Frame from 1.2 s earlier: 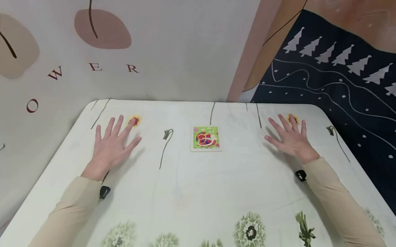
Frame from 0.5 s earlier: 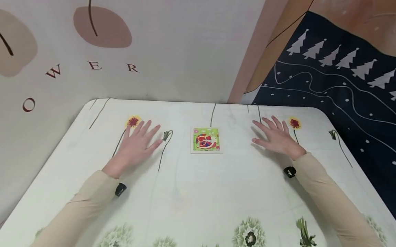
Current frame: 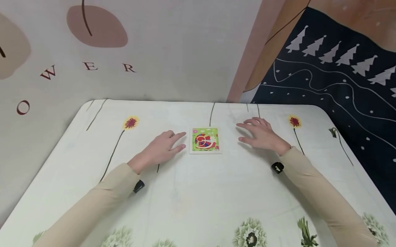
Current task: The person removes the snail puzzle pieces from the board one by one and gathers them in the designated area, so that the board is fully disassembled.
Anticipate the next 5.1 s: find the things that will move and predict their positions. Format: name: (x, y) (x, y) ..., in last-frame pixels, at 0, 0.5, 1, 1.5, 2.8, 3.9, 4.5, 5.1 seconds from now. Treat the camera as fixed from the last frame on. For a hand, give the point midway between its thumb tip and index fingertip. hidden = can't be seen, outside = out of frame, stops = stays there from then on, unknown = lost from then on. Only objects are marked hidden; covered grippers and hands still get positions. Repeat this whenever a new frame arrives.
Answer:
left hand: (179, 141) (190, 142) stops
right hand: (233, 132) (220, 136) (208, 134) (196, 134) (193, 132) (193, 130) stops

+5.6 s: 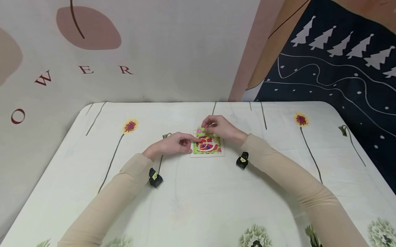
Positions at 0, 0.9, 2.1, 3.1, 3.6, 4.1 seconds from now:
green corner puzzle piece with pink mark: (200, 131) (217, 130) (237, 125) (243, 124) stops
right hand: (198, 129) (216, 127) (235, 121) (240, 119) stops

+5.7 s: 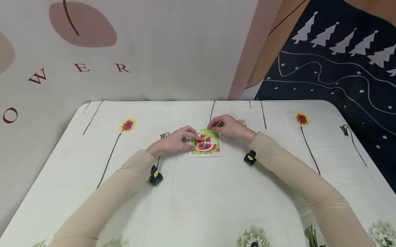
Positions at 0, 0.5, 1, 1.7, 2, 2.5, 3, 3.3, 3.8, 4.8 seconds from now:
green and white edge puzzle piece: (205, 132) (205, 132) (204, 133) (204, 131) (204, 131) (203, 129) (207, 129) (213, 129) (222, 128) (244, 125)
right hand: (205, 129) (197, 130) (196, 132) (197, 133) (198, 132) (199, 126) (203, 125) (209, 125) (219, 124) (241, 121)

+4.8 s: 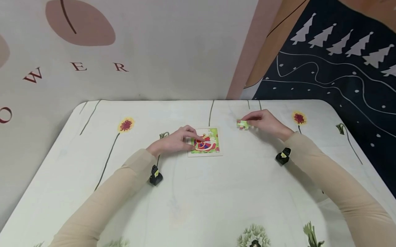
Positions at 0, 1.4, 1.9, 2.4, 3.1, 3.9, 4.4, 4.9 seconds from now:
right hand: (240, 121) (246, 119) (246, 117) (241, 119) (226, 121) (211, 129) stops

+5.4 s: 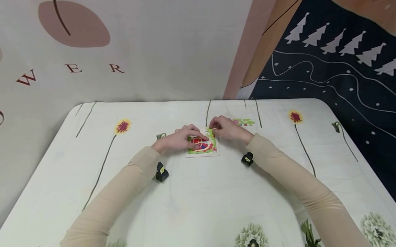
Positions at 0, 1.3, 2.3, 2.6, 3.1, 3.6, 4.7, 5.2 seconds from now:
green corner puzzle piece: (210, 132) (216, 129) (239, 128) (244, 127) (255, 125) stops
right hand: (206, 130) (212, 124) (236, 124) (242, 123) (253, 120) stops

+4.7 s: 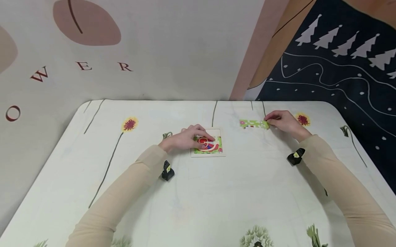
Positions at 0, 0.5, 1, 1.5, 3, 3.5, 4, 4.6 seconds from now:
green, white and red puzzle piece: (218, 140) (218, 140) (218, 140) (218, 140) (217, 139) (217, 139) (220, 139) (230, 138)
right hand: (261, 120) (260, 118) (250, 124) (240, 132) (216, 138) (215, 137) (219, 135) (229, 134)

